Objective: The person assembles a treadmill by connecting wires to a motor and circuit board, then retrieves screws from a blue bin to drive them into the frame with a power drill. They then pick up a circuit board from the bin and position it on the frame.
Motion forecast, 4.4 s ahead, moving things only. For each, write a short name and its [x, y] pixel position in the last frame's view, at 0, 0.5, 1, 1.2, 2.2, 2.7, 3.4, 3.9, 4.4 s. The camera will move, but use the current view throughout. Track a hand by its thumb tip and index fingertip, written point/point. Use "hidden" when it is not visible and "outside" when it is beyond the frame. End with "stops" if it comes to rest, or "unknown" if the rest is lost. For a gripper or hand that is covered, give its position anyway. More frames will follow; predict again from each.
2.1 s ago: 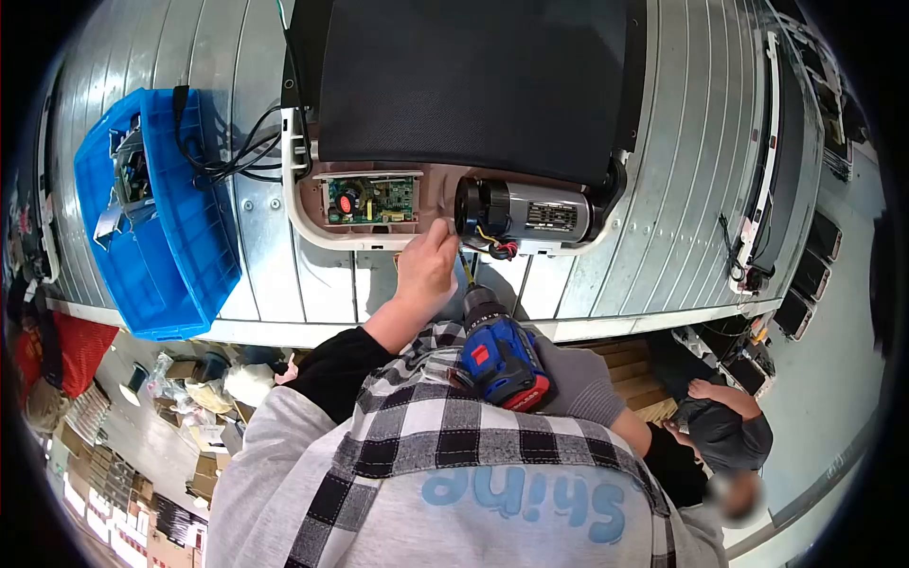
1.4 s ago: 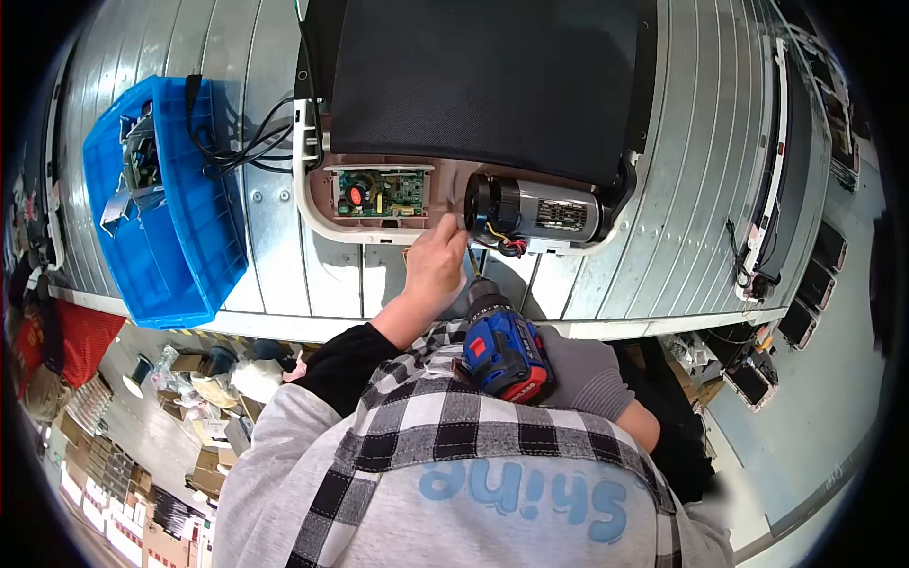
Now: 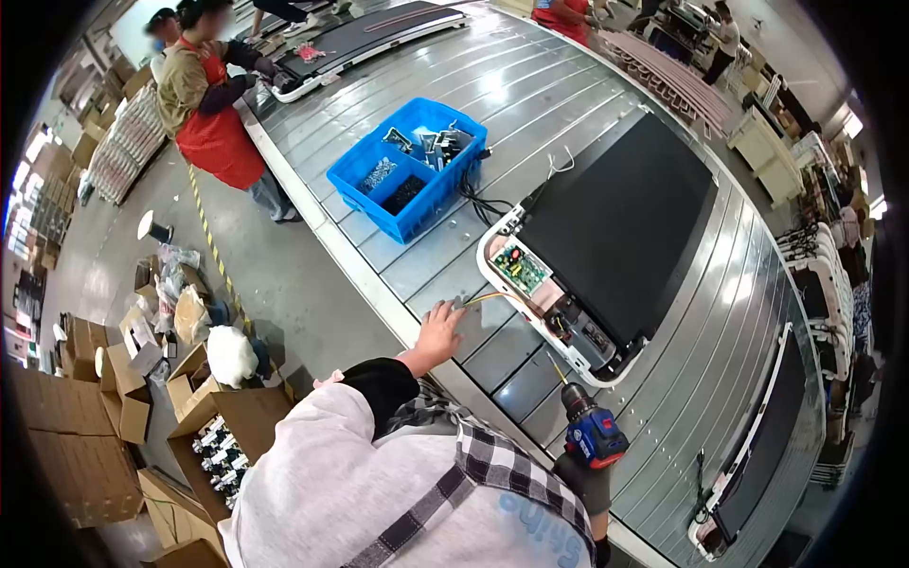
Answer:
blue and red cordless drill: [592, 430] [433, 195] [428, 180] [441, 173] [442, 169] [495, 251] [540, 375] [552, 371] [571, 349]
handful of black screws: hidden hidden hidden hidden [383, 178] [407, 211] [481, 274] [494, 276] hidden
left hand: [459, 335]/[462, 308] [379, 209]/[381, 204] [377, 176]/[380, 174] [399, 178]/[403, 187] [383, 171]/[391, 171] [415, 201]/[424, 205] [491, 260]/[494, 269] [503, 259]/[505, 271] [507, 250]/[499, 244]
right hand: [562, 463]/[564, 454] [414, 219]/[424, 206] [413, 195]/[417, 200] [422, 189]/[426, 193] [424, 188]/[427, 188] [456, 278]/[473, 263] [501, 400]/[518, 368] [525, 388]/[528, 362] [542, 363]/[550, 349]

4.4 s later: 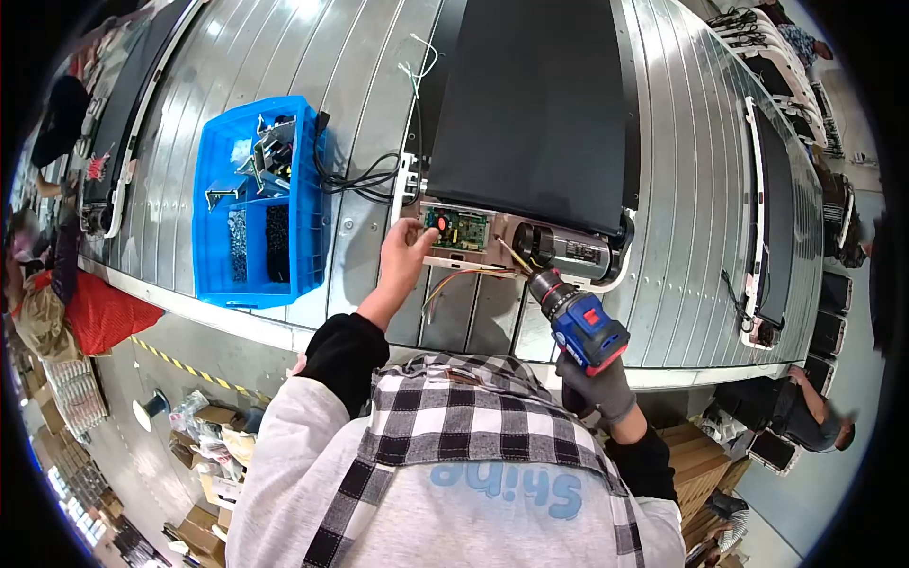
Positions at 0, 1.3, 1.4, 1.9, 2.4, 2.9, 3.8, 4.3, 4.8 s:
blue and red cordless drill: [584, 329] [521, 283] [514, 290] [598, 331] [613, 368] [545, 398] [499, 293] [454, 217] [468, 221]
handful of black screws: hidden hidden hidden hidden [451, 350] [393, 337] [390, 288] [370, 278] [364, 283]
left hand: [435, 232]/[421, 228] [452, 237]/[443, 217] [450, 236]/[442, 217] [426, 234]/[425, 230] [445, 338]/[451, 336] [382, 326]/[399, 329] [386, 276]/[397, 274] [363, 263]/[377, 258] [362, 265]/[373, 261]
right hand: [559, 364]/[561, 344] [531, 310]/[547, 296] [533, 314]/[546, 296] [591, 362]/[583, 337] [599, 409]/[591, 387] [523, 433]/[518, 416] [495, 339]/[499, 319] [467, 253]/[482, 245] [482, 266]/[487, 249]

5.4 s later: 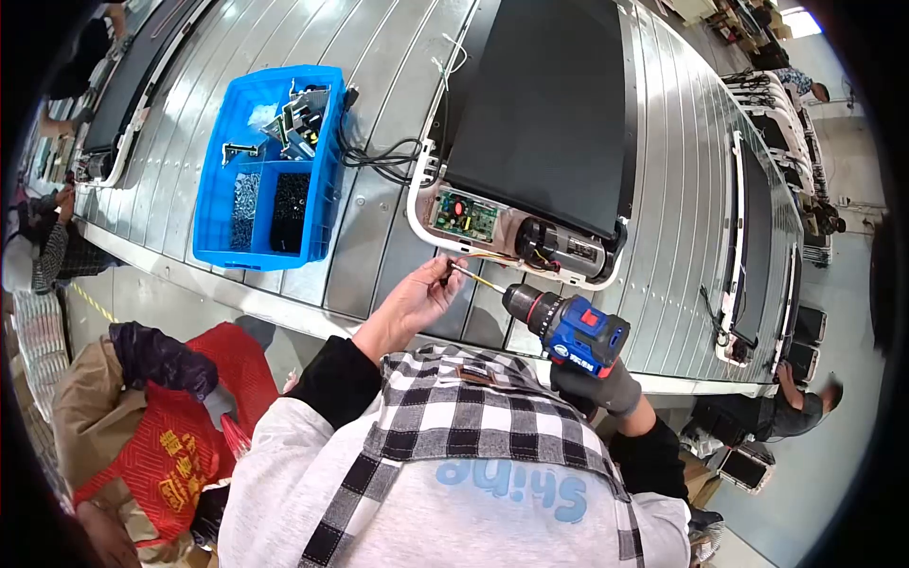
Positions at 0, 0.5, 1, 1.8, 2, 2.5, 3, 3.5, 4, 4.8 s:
blue and red cordless drill: [579, 335] [567, 330] [562, 233] [548, 207] [543, 217] [606, 350] [635, 405] [582, 350] [466, 220] [500, 247]
handful of black screws: [445, 275] [462, 276] hidden hidden hidden [481, 298] [523, 359] hidden hidden hidden
left hand: [441, 253]/[453, 258] [461, 259]/[476, 269] [442, 254]/[454, 257] [444, 247]/[451, 248] [449, 251]/[456, 251] [477, 281]/[486, 287] [516, 344]/[529, 350] [410, 318]/[421, 315] [267, 212]/[272, 206] [227, 236]/[201, 254]
right hand: [557, 380]/[554, 349] [561, 359]/[555, 342] [565, 266]/[566, 265] [563, 238]/[570, 239] [571, 239]/[579, 235] [597, 384]/[587, 358] [619, 429]/[615, 416] [566, 382]/[562, 365] [474, 260]/[484, 264] [503, 288]/[506, 276]

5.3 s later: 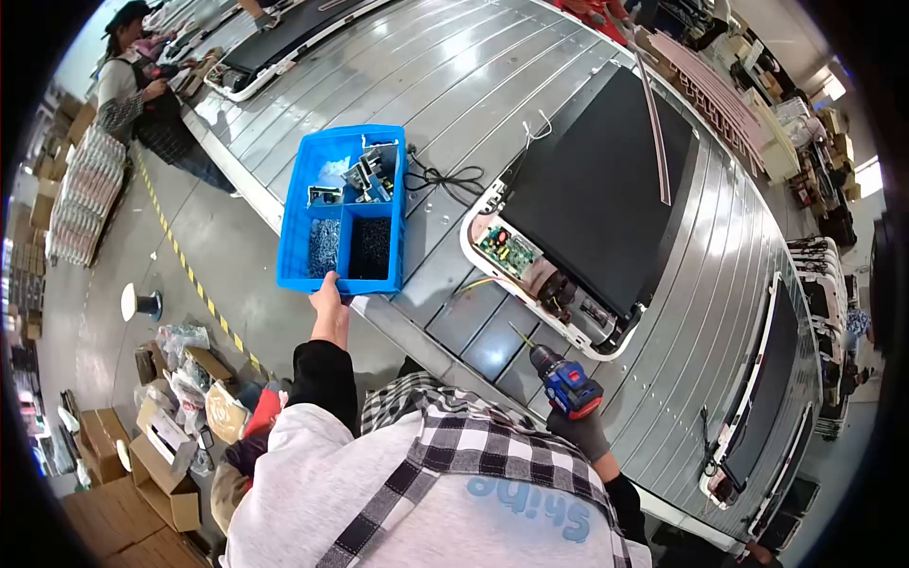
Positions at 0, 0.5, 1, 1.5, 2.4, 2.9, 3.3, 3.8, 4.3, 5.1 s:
blue and red cordless drill: [570, 386] [614, 471] [627, 556] outside [708, 550] [713, 532] [717, 529] [711, 530] [703, 541] [709, 555]
blue plastic parts bin: [344, 209] [383, 392] [510, 454] [660, 457] [704, 438] stops
green circuit board: [325, 193] [325, 193] [325, 193] [325, 193] [325, 193] [723, 432] [726, 436] [736, 426] [740, 441] [721, 486]
left hand: [336, 273]/[323, 273] [379, 472]/[369, 466] [462, 516]/[454, 503] [630, 505]/[624, 493] [701, 438]/[721, 430] [716, 440]/[733, 412] [712, 448]/[741, 422] [739, 428]/[749, 404] [755, 428]/[740, 434] [718, 484]/[731, 479]
right hand: [554, 414]/[551, 399] [595, 497]/[597, 484] outside/[614, 559] outside [696, 554]/[700, 549] [700, 540]/[702, 536] [705, 539]/[709, 533] [698, 542]/[701, 537] [694, 547]/[696, 542] [699, 561]/[706, 553]

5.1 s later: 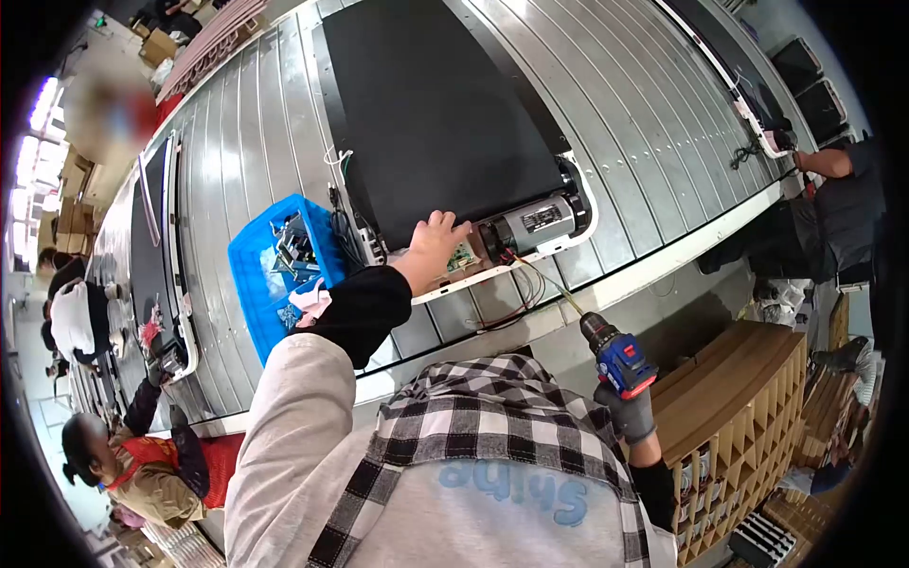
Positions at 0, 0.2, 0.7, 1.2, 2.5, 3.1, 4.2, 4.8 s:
blue and red cordless drill: [622, 364] [610, 339] [304, 332] [295, 322] [347, 299] [419, 234] [416, 172] [416, 172]
small silver screw: hidden hidden hidden hidden [312, 329] [334, 216] [391, 108] [391, 108]
left hand: [441, 263]/[462, 223] [404, 290]/[393, 259] [318, 385]/[303, 370] [297, 353]/[287, 342] [275, 343]/[284, 339] [280, 335]/[287, 335] [268, 284]/[267, 281] [249, 290]/[254, 292]
right hand: [599, 396]/[600, 370] [588, 369]/[586, 353] [319, 363]/[316, 351] [308, 350]/[312, 342] [373, 351]/[347, 319] [432, 274]/[415, 257] [550, 252]/[549, 230] [564, 286]/[561, 271]

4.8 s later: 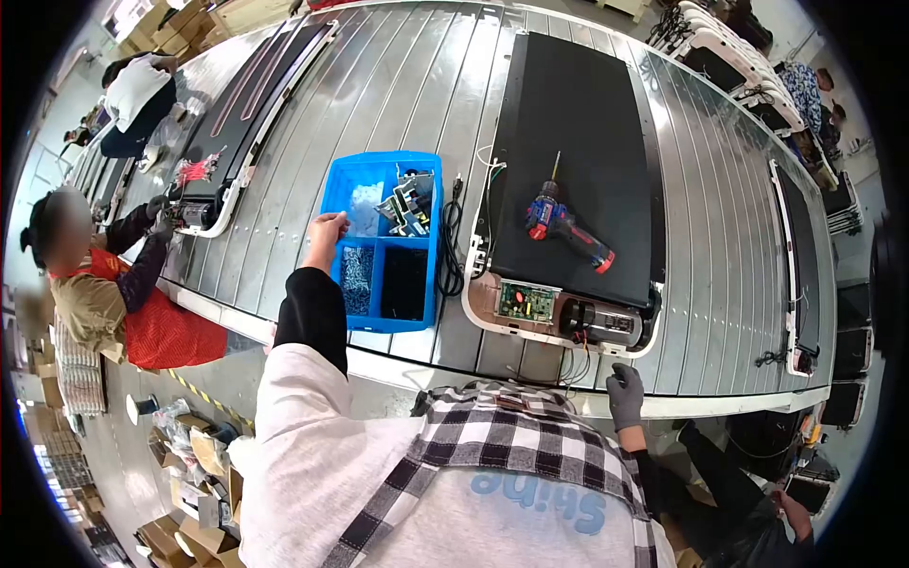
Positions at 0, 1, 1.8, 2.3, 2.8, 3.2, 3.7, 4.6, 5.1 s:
colored motor wire bundle: [578, 362] [569, 362] [587, 363] [579, 366] [571, 370] [565, 362] [562, 339] stops
left hand: [344, 212]/[346, 217] [563, 357]/[566, 355] [587, 366]/[588, 362] [588, 370]/[590, 369] [576, 368]/[571, 370] [572, 370]/[567, 370] [560, 338]/[558, 336] stops
right hand: [611, 379]/[614, 366] [576, 337]/[578, 345] [598, 375]/[598, 385] [581, 383]/[576, 387] [591, 430]/[587, 433] [576, 340]/[581, 335] [595, 343]/[596, 337] [583, 321]/[584, 314] [576, 251]/[581, 221]

